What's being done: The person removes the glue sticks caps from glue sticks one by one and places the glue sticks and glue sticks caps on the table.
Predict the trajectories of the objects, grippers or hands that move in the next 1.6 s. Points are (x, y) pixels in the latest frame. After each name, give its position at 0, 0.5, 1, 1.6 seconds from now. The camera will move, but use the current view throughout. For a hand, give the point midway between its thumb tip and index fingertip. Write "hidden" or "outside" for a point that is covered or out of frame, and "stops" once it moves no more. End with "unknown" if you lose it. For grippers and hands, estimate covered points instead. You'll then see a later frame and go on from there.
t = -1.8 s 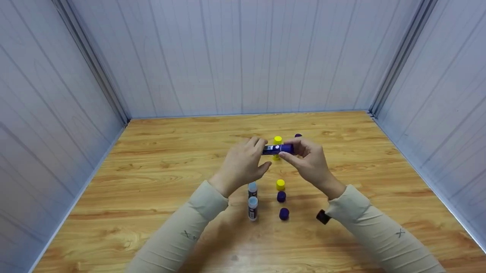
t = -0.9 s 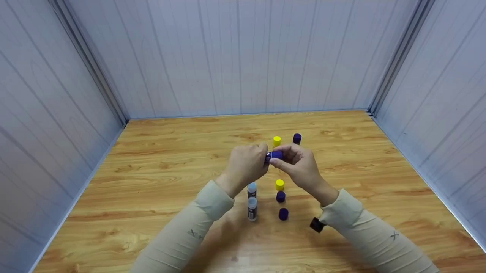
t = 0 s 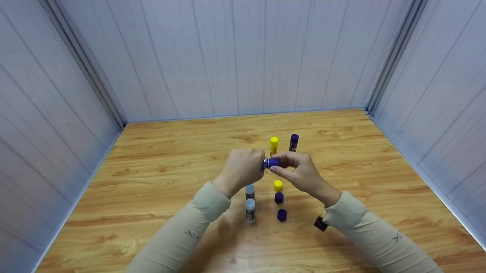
purple glue stick: (264, 164) (265, 164) (265, 165) (244, 152)
purple glue stick cap: (274, 163) (275, 163) (275, 164) (286, 158)
left hand: (256, 163) (257, 164) (257, 166) (236, 157)
right hand: (268, 164) (268, 165) (268, 166) (281, 160)

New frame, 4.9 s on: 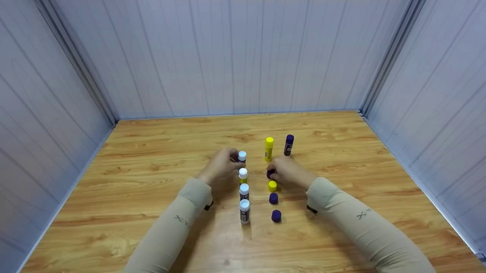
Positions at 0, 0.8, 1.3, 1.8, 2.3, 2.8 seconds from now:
right hand: (267, 174) (266, 174) (266, 173) (266, 172) (269, 156) (284, 136)

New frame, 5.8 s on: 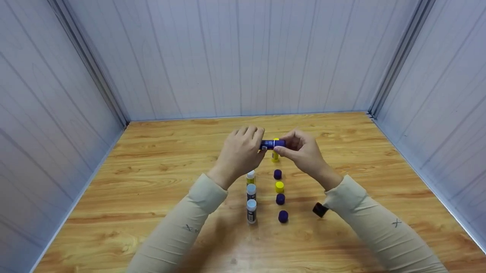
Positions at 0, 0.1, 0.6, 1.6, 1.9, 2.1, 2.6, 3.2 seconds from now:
purple glue stick with red marking: hidden (266, 147) (264, 150) (263, 155) (264, 155) (263, 156) (256, 154) (245, 151)
purple glue stick cap: hidden (278, 145) (274, 149) (272, 153) (272, 154) (272, 155) (276, 154) (284, 150)

